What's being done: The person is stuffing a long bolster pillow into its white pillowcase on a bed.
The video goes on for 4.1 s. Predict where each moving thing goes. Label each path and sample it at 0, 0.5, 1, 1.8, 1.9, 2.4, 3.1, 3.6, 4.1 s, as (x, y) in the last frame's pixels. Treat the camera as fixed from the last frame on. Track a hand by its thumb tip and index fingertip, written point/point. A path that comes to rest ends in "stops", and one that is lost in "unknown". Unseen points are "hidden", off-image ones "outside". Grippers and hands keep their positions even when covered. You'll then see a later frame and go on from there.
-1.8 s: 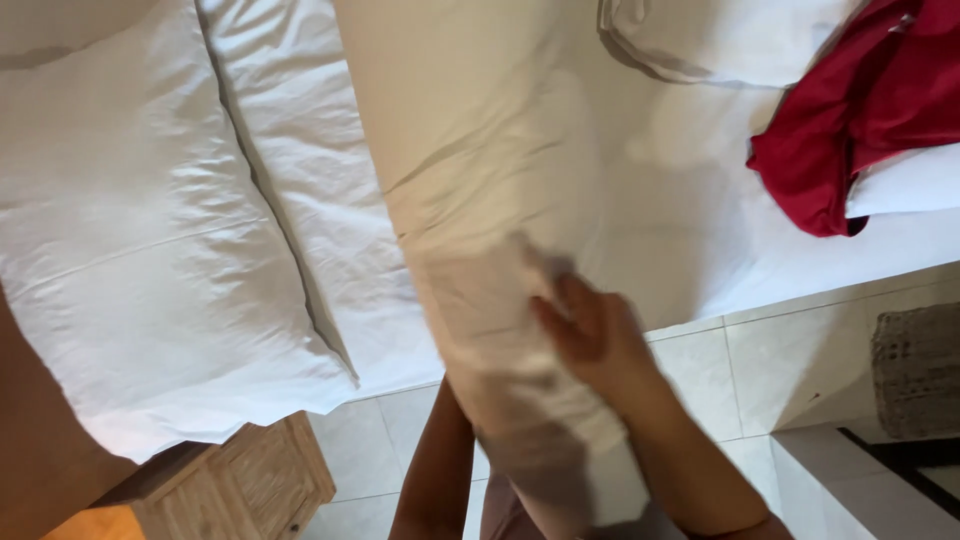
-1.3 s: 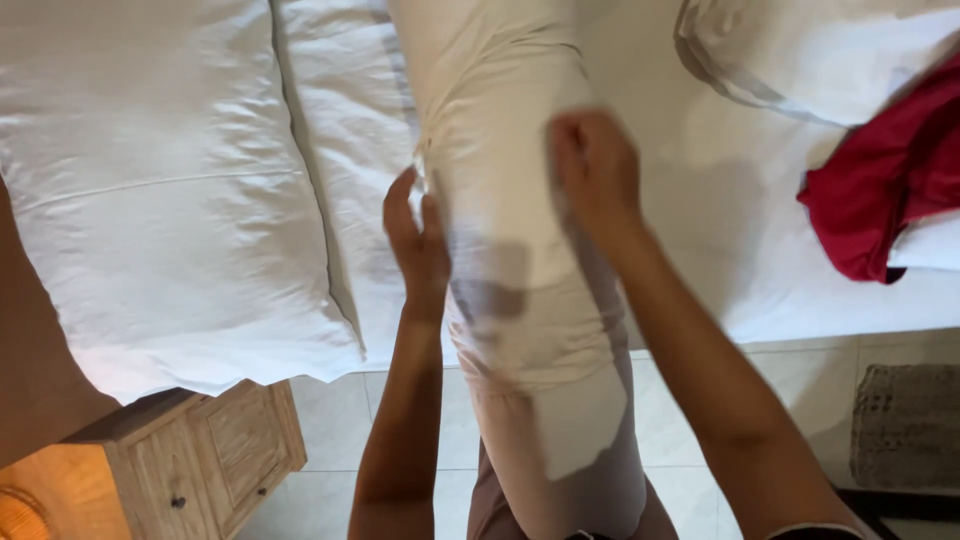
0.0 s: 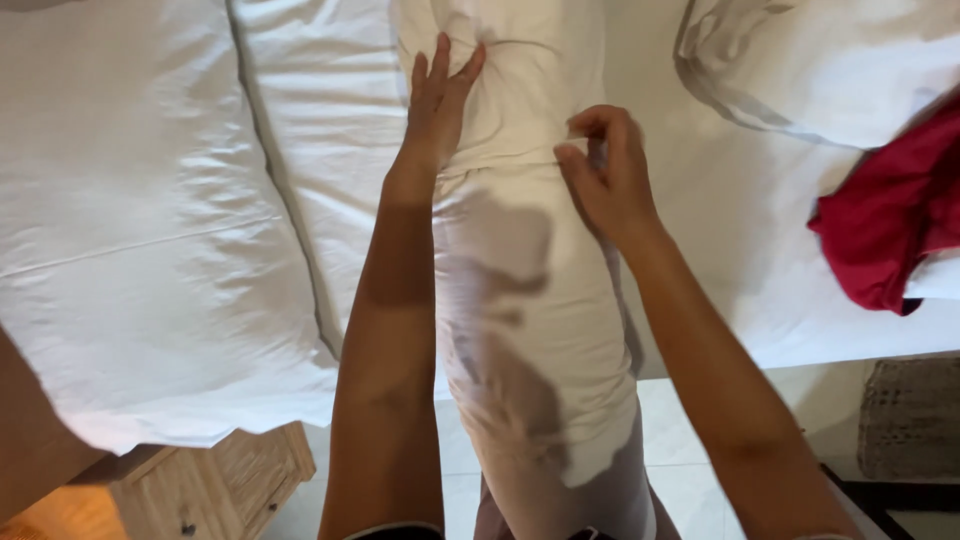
long white bolster pillow: (525, 247) (536, 272) (542, 306) (550, 304) (548, 303) (546, 327) (473, 316) (488, 303) (498, 315)
white bolster pillowcase: (518, 210) (527, 228) (532, 260) (545, 266) (545, 258) (543, 281) (458, 257) (475, 245) (488, 248)
left hand: (465, 79)/(487, 59) (477, 195)/(459, 175) (526, 264)/(520, 267) (512, 166)/(525, 130) (504, 165)/(504, 120) (522, 328)/(489, 294) (487, 283)/(418, 237) (517, 281)/(459, 239) (529, 302)/(483, 256)
right hand: (555, 159)/(570, 145) (542, 169)/(551, 152) (555, 240)/(538, 219) (538, 380)/(534, 353) (549, 399)/(555, 361) (613, 383)/(612, 374) (506, 210)/(510, 177) (507, 253)/(516, 255) (513, 262)/(539, 256)

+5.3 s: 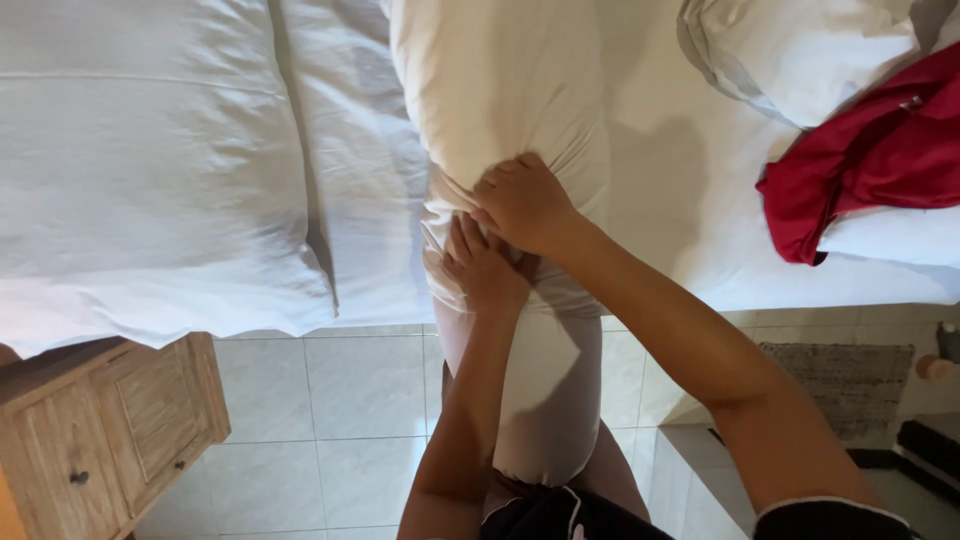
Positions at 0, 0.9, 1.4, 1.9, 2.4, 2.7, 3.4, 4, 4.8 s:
long white bolster pillow: (513, 210) (503, 225) (494, 217) (505, 230) (520, 273) (520, 259) (536, 227) (697, 290) outside
white bolster pillowcase: (510, 150) (497, 164) (489, 152) (475, 179) (487, 225) (482, 210) (484, 143) (701, 207) outside
left hand: (539, 250)/(495, 210) (486, 239)/(429, 201) (458, 242)/(401, 209) (471, 303)/(461, 290) (552, 282)/(463, 270) (540, 283)/(464, 260) (559, 332)/(553, 315) (664, 413)/(664, 399) (710, 504)/(666, 462)
right hand: (483, 216)/(492, 205) (557, 153)/(558, 155) (531, 264)/(565, 215) (525, 312)/(529, 308) (471, 187)/(468, 162) (511, 264)/(515, 260) (619, 333)/(621, 293) (736, 391)/(754, 363) outside

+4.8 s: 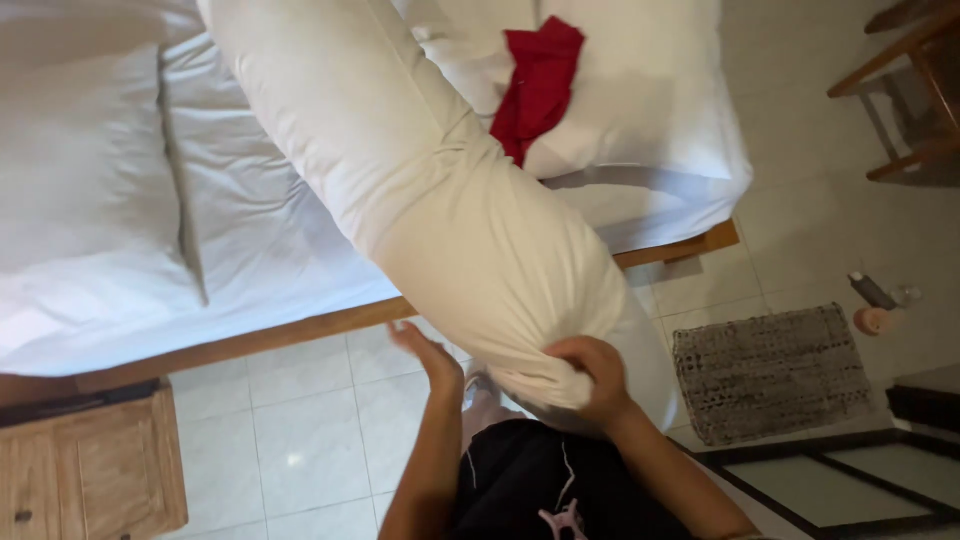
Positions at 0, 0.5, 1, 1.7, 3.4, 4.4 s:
long white bolster pillow: (450, 210) (715, 110) (827, 1) outside hidden (654, 17)
white bolster pillowcase: (420, 180) (703, 76) outside outside hidden (630, 42)
white rectangular pillow: (630, 90) (630, 90) (630, 90) (630, 90) outside outside
left hand: (402, 320)/(390, 313) (679, 180)/(669, 166) (763, 61)/(755, 59) outside unknown
right hand: (543, 390)/(553, 349) (801, 280)/(816, 255) (932, 132)/(945, 114) outside outside (605, 6)/(586, 9)

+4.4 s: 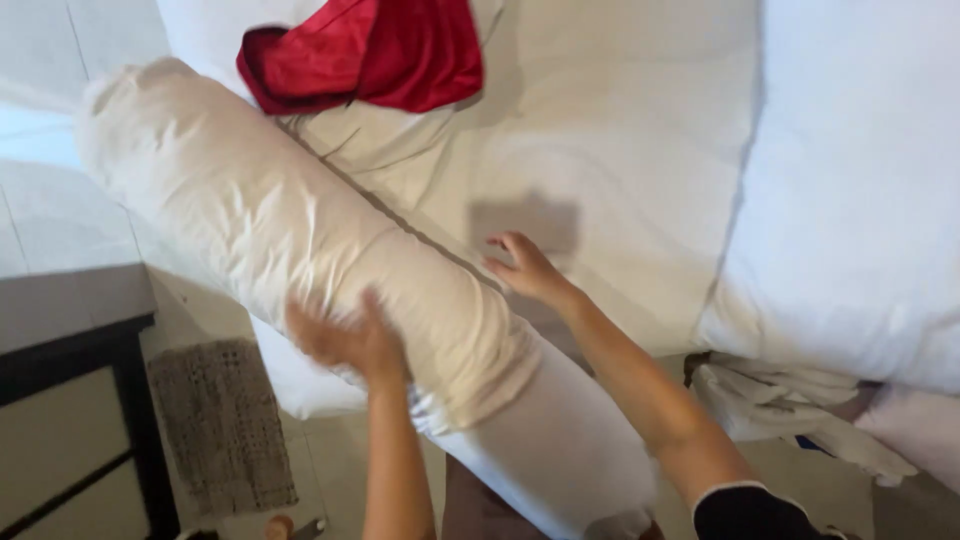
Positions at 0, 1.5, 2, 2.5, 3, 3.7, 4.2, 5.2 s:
long white bolster pillow: (360, 293) (401, 241) (415, 290) (413, 289) (376, 280) (522, 312) (544, 330) (564, 317)
white bolster pillowcase: (300, 247) (355, 179) (361, 234) (358, 238) (319, 223) (532, 262) (553, 278) (573, 266)
red garment: (367, 57) (488, 87) outside outside outside hidden hidden hidden
crumpled white cloth: (375, 143) (516, 11) (919, 306) (863, 289) stops
left hand: (364, 295)/(288, 309) (474, 194)/(446, 180) (475, 228)/(466, 219) (541, 344)/(532, 322) (378, 352)/(395, 336) (477, 342)/(456, 303) (530, 342)/(524, 301) (566, 264)/(563, 234)
right hand: (491, 255)/(500, 231) (484, 153)/(491, 141) outside (784, 351)/(826, 350) (480, 338)/(501, 302) (547, 365)/(584, 340) (542, 366)/(553, 348) (568, 301)/(615, 256)

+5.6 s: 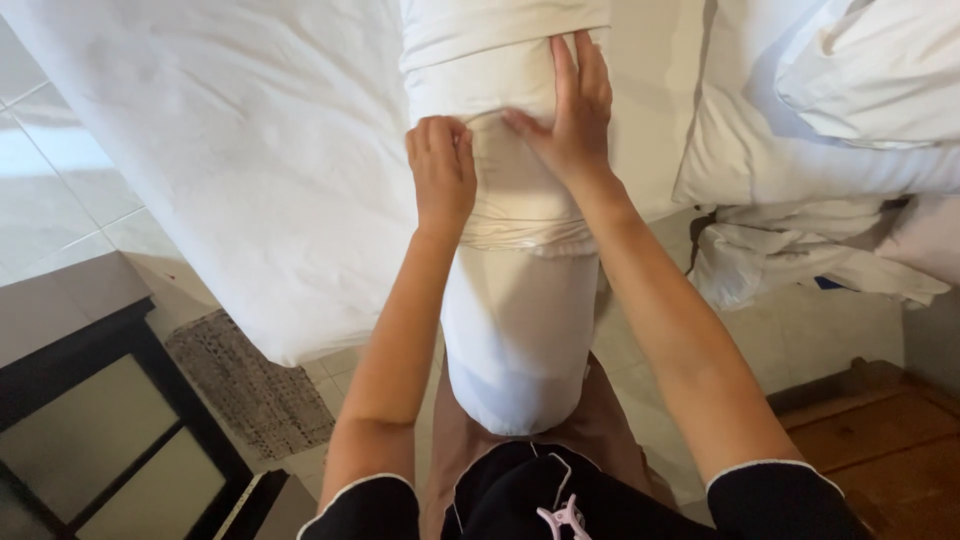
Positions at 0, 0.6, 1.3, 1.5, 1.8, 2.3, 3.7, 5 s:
long white bolster pillow: (513, 180) (502, 177) (505, 168) (513, 167) (522, 164) (521, 178) (450, 196) (480, 191)
white bolster pillowcase: (507, 120) (501, 109) (499, 96) (509, 94) (518, 97) (517, 119) (435, 131) (463, 133)
left hand: (468, 130)/(455, 123) (434, 87)/(434, 93) (475, 91)/(472, 85) (485, 108)/(483, 100) (481, 150)/(477, 146) (496, 215)/(491, 209) (367, 151)/(353, 121) (429, 211)/(415, 201)
right hand: (503, 117)/(556, 41) (504, 93)/(541, 34) (513, 96)/(522, 103) (530, 74)/(535, 86) (523, 152)/(539, 146) (538, 186)/(550, 188) (418, 221)/(426, 217) (523, 262)/(530, 259)

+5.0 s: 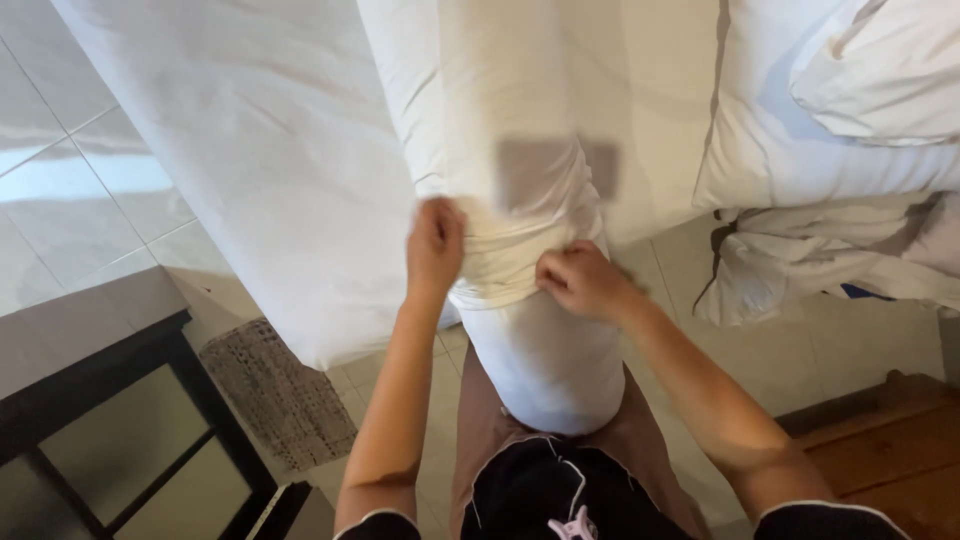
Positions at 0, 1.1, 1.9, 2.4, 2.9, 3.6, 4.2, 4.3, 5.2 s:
long white bolster pillow: (502, 195) (495, 202) (449, 187) (449, 184) (468, 196) (475, 251) (478, 262) (479, 263) (474, 222)
white bolster pillowcase: (487, 143) (476, 135) (422, 116) (422, 117) (453, 136) (466, 206) (473, 213) (473, 214) (463, 169)
left hand: (457, 214)/(443, 205) (425, 213)/(442, 196) (401, 157)/(384, 132) (404, 164)/(407, 153) (451, 236)/(450, 228) (452, 274)/(449, 266) (436, 322)/(443, 300) (457, 330)/(457, 311) (426, 297)/(417, 280)
right hand: (543, 261)/(549, 258) (538, 241)/(546, 212) (482, 131)/(487, 127) (490, 163)/(496, 170) (532, 199)/(536, 200) (502, 282)/(514, 276) (503, 302)/(506, 290) (521, 287)/(515, 273) (535, 313)/(566, 279)

